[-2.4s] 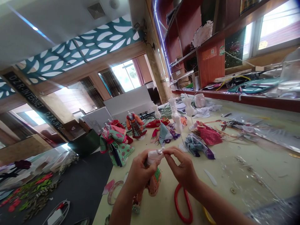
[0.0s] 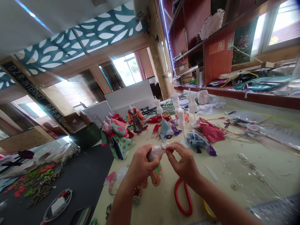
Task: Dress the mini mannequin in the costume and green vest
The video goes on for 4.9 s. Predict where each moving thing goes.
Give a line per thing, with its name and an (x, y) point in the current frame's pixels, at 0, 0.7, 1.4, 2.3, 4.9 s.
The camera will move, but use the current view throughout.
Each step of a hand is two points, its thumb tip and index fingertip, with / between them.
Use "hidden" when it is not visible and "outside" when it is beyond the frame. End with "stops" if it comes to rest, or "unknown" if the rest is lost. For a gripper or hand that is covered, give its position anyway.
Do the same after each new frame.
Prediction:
mini mannequin in green skirt: (155, 161) (156, 161) (145, 152) (146, 155) (148, 164)
left hand: (159, 155)/(161, 150) (160, 156)/(163, 151) (147, 142)/(147, 138) (142, 142)/(143, 138) (136, 148)/(134, 137)
right hand: (168, 151)/(166, 152) (171, 150)/(171, 153) (163, 167)/(161, 172) (162, 163)/(158, 153) (165, 171)/(158, 167)

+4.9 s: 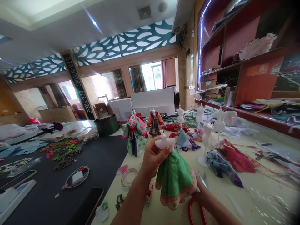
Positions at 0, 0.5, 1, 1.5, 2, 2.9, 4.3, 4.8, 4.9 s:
mini mannequin in green skirt: (172, 167) (173, 168) (177, 169) (179, 164) (188, 168) (184, 168) (187, 173) stops
left hand: (171, 149)/(167, 138) (170, 147)/(169, 138) (174, 156)/(172, 143) (182, 159)/(186, 151) (185, 162)/(190, 155) (186, 162)/(191, 158) (187, 166)/(190, 159) (188, 169)/(191, 162) (188, 169)/(191, 162)

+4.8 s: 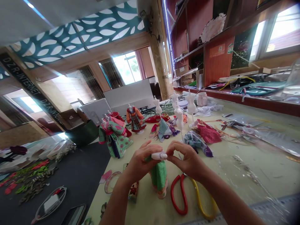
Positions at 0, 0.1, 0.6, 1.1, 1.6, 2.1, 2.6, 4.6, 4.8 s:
mini mannequin in green skirt: (158, 166) (159, 166) (158, 167) (159, 167) (161, 156) (160, 159) (157, 172) (142, 156) (141, 156)
left hand: (161, 159)/(163, 152) (161, 159)/(163, 152) (161, 159)/(164, 152) (161, 159)/(164, 152) (157, 153)/(162, 146) (157, 154)/(162, 147) (160, 162)/(165, 156) (139, 140)/(136, 135) (138, 139)/(135, 134)
right hand: (168, 155)/(169, 158) (167, 155)/(169, 158) (167, 156)/(169, 158) (167, 156)/(169, 158) (170, 151)/(170, 155) (169, 151)/(169, 153) (169, 157)/(170, 161) (144, 217)/(135, 221) (150, 186)/(147, 191)

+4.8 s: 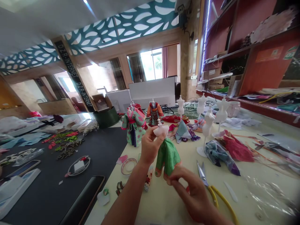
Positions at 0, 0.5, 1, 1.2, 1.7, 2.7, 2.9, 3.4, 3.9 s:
mini mannequin in green skirt: (166, 150) (168, 153) (168, 153) (168, 154) (172, 153) (173, 153) (173, 154) stops
left hand: (166, 133)/(162, 128) (169, 134)/(165, 130) (170, 142)/(165, 123) (167, 143)/(166, 125) (178, 142)/(162, 121) (173, 145)/(166, 122) (171, 155)/(171, 127) (174, 151)/(173, 127) (175, 155)/(175, 130)
right hand: (173, 181)/(171, 184) (173, 169)/(171, 153) (173, 167)/(171, 153) (173, 166)/(171, 153) (182, 165)/(188, 147) (173, 161)/(173, 161) (173, 161)/(173, 161) (189, 155)/(188, 148) (184, 154)/(183, 145)

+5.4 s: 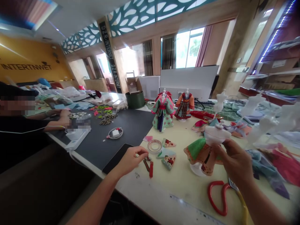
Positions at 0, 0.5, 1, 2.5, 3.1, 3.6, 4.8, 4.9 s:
floral costume sleeve: (169, 161) (170, 160) (173, 159) (183, 123) (188, 124) (191, 124) stops
left hand: (149, 154)/(151, 157) (173, 167)/(168, 169) (170, 158)/(169, 162) (190, 120)/(185, 114) (196, 124)/(189, 117) (199, 123)/(192, 117) stops
right hand: (213, 144)/(213, 140) (214, 145)/(214, 141) (213, 142)/(213, 138) (214, 139)/(216, 132) (216, 139)/(215, 133) (217, 139)/(217, 133) stops

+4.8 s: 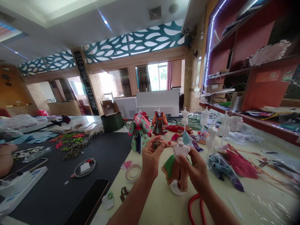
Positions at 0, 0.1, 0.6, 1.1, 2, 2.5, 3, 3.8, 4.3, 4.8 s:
floral costume sleeve: (162, 143) (162, 143) (162, 144) (162, 143) (163, 143) (163, 143) (163, 144) (164, 145) (165, 146) (167, 148)
left hand: (164, 142)/(160, 137) (164, 142)/(160, 137) (165, 142)/(161, 136) (164, 143)/(160, 135) (169, 143)/(163, 135) (167, 141)/(162, 134) (170, 142)/(164, 135) (171, 144)/(164, 137) (172, 145)/(167, 137) (172, 149)/(167, 140)

